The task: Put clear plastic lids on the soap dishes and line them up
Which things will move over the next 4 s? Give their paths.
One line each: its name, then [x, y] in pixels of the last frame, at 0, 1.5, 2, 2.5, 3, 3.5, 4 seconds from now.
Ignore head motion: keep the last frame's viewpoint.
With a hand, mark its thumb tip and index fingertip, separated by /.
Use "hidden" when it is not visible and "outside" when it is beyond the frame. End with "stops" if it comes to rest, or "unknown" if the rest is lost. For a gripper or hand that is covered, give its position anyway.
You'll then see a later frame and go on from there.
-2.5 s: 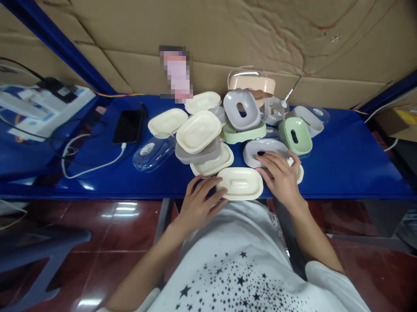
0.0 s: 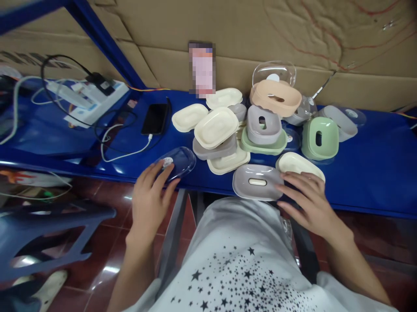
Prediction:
gray slotted soap dish: [258, 182] [262, 180] [262, 180] [273, 184] [379, 159] [385, 159] [385, 159]
clear plastic lid: [176, 164] [262, 177] [262, 177] [273, 182] [381, 156] [387, 157] [387, 157]
cream soap dish tray: [300, 169] [298, 170] [315, 177] [319, 180] [319, 180] [280, 179] [275, 177]
left hand: [178, 181]/[175, 165] [198, 160]/[192, 142] [239, 197]/[248, 183] [252, 205]/[257, 189] [221, 171]/[225, 160] [245, 197]/[254, 186] [257, 205]/[265, 192]
right hand: [280, 200]/[275, 187] [300, 186]/[299, 170] [323, 196]/[318, 184] [281, 202]/[278, 189] [373, 167]/[399, 157] [280, 198]/[268, 186] [332, 158]/[331, 151]

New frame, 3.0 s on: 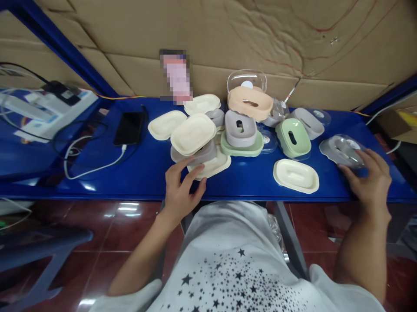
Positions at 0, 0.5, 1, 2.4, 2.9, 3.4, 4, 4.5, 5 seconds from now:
cream soap dish tray: [296, 176] [260, 179] [257, 177] hidden hidden hidden hidden hidden hidden
green slotted soap dish: [293, 137] [293, 137] [295, 135] [246, 187] [245, 177] [243, 182] [244, 185] [243, 185] [271, 179]
clear plastic lid: hidden hidden [289, 146] [284, 174] [248, 178] [244, 184] [245, 183] [243, 183] [272, 177]
left hand: [202, 178]/[203, 166] [228, 201]/[235, 188] [240, 207]/[247, 194] [236, 203]/[234, 186] [234, 200]/[238, 185] [229, 199]/[234, 181] [228, 200]/[235, 181] [228, 201]/[235, 181] [226, 198]/[232, 180]
right hand: [339, 160]/[359, 149] [260, 198]/[248, 187] [303, 155]/[302, 149] [315, 171]/[300, 171] [272, 175]/[261, 160] [256, 203]/[242, 179] [255, 201]/[245, 178] [253, 203]/[240, 179] [274, 195]/[275, 170]

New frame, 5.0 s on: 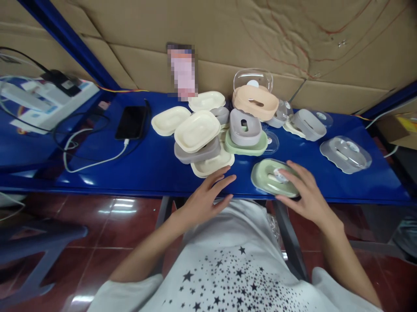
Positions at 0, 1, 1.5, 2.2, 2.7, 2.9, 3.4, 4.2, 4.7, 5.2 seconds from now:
green slotted soap dish: [275, 178] [320, 158] stops
clear plastic lid: [276, 176] [323, 155] stops
green slotted soap dish: [246, 146] [246, 147] [260, 157] [240, 182] [241, 181] [241, 183] [239, 180] [266, 173] [288, 156] [288, 156]
cream soap dish tray: [214, 164] [214, 164] [216, 160] [242, 199] hidden hidden hidden hidden hidden hidden
clear plastic lid: [271, 142] [271, 142] [271, 142] [271, 142] [271, 142] [262, 149] [240, 178] [268, 171] [290, 154] [290, 154]
cream soap dish tray: [197, 131] [197, 131] [197, 131] [197, 131] [197, 131] [197, 131] [197, 131] [197, 131] [214, 142] [245, 160]
gray slotted soap dish: [197, 153] [197, 153] [197, 153] [197, 153] [197, 153] [197, 153] [197, 153] [204, 160] [218, 168] [210, 168]
left hand: [230, 196]/[237, 178] [231, 195]/[239, 184] [217, 182]/[221, 168] [230, 200]/[236, 185] [229, 198]/[234, 187] [229, 199]/[233, 189] [230, 197]/[228, 170] [223, 190]/[222, 169] [205, 182]/[210, 177] [198, 183]/[200, 181]
right hand: [276, 194]/[279, 170] [258, 162]/[260, 138] [271, 180]/[271, 162] [258, 201]/[253, 186] [259, 201]/[252, 182] [269, 168]/[270, 147] [255, 202]/[250, 187] [275, 190]/[271, 178] [257, 173]/[241, 158] [253, 176]/[242, 170]

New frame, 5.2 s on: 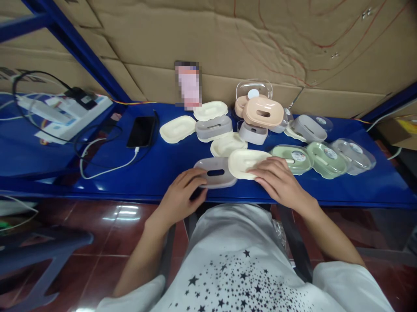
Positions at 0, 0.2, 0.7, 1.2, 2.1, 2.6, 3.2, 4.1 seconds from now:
cream soap dish tray: [250, 164] [250, 180] [249, 188] hidden hidden hidden hidden hidden
gray slotted soap dish: [215, 172] [198, 156] [246, 173] [243, 175] [240, 180] [240, 177] [241, 178] [302, 188]
clear plastic lid: [285, 119] [285, 119] [285, 119] [285, 119] [244, 172] [240, 175] [242, 175] [303, 186]
left hand: [204, 187]/[207, 185] [187, 179]/[186, 172] [237, 193]/[242, 188] [232, 192]/[236, 191] [228, 193]/[225, 169] [228, 191]/[234, 172] [232, 192]/[236, 171] [232, 191]/[235, 167]
right hand: [257, 180]/[246, 174] [254, 195]/[244, 188] [268, 189]/[259, 175] [296, 140]/[296, 128] [266, 193]/[256, 179] [252, 198]/[246, 178] [249, 196]/[249, 175] [307, 205]/[313, 187]

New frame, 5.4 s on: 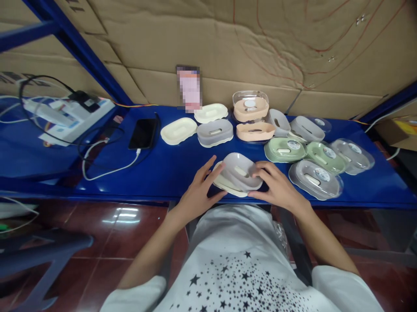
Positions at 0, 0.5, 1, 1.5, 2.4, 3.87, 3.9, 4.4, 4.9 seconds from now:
gray slotted soap dish: [242, 171] [232, 174] [232, 173] [233, 177] [233, 178] [339, 137] stops
clear plastic lid: [250, 101] [250, 101] [250, 101] [246, 107] [232, 175] [340, 135] stops
cream soap dish tray: [211, 113] [211, 113] [211, 113] [211, 113] [211, 113] [211, 113] [211, 113] [214, 112] [226, 164]
left hand: [225, 191]/[224, 164] [223, 188]/[225, 172] [223, 188]/[225, 170] [224, 190]/[224, 168] [227, 194]/[223, 168] [207, 167]/[211, 153] [202, 160]/[205, 146] [210, 122]/[209, 113] [211, 183]/[216, 176]
right hand: [248, 193]/[250, 179] [241, 193]/[232, 181] [254, 159]/[240, 147] [256, 111]/[256, 109] [237, 195]/[231, 172] [338, 142]/[355, 124] [338, 142]/[356, 124] [297, 160]/[308, 141] [260, 162]/[255, 144]

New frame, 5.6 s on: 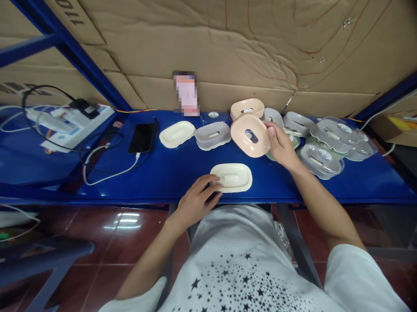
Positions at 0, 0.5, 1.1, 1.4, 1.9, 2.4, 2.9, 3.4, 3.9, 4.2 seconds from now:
cream soap dish tray: [231, 178] [239, 197] [235, 195] hidden hidden hidden hidden hidden hidden hidden
peach slotted soap dish: [251, 136] [234, 182] [232, 180] [233, 181] [234, 181] [232, 181] [233, 182] [231, 182] [268, 178] [285, 166]
clear plastic lid: hidden [248, 134] [248, 134] [248, 134] [248, 135] [244, 141] [231, 175] [231, 179] [269, 177] [285, 164]
left hand: [218, 193]/[224, 187] [216, 192]/[223, 178] [220, 195]/[225, 177] [221, 195]/[226, 180] [221, 195]/[225, 180] [222, 195]/[222, 170] [224, 196]/[219, 169] [222, 194]/[220, 170] [212, 153]/[211, 132] [203, 144]/[201, 140]
right hand: [270, 128]/[258, 124] [242, 169]/[232, 159] [237, 201]/[227, 182] [256, 175]/[244, 159] [262, 136]/[260, 128] [256, 139]/[248, 136] [230, 185]/[225, 164] [225, 198]/[221, 174] [267, 192]/[266, 177] [282, 183]/[272, 168]

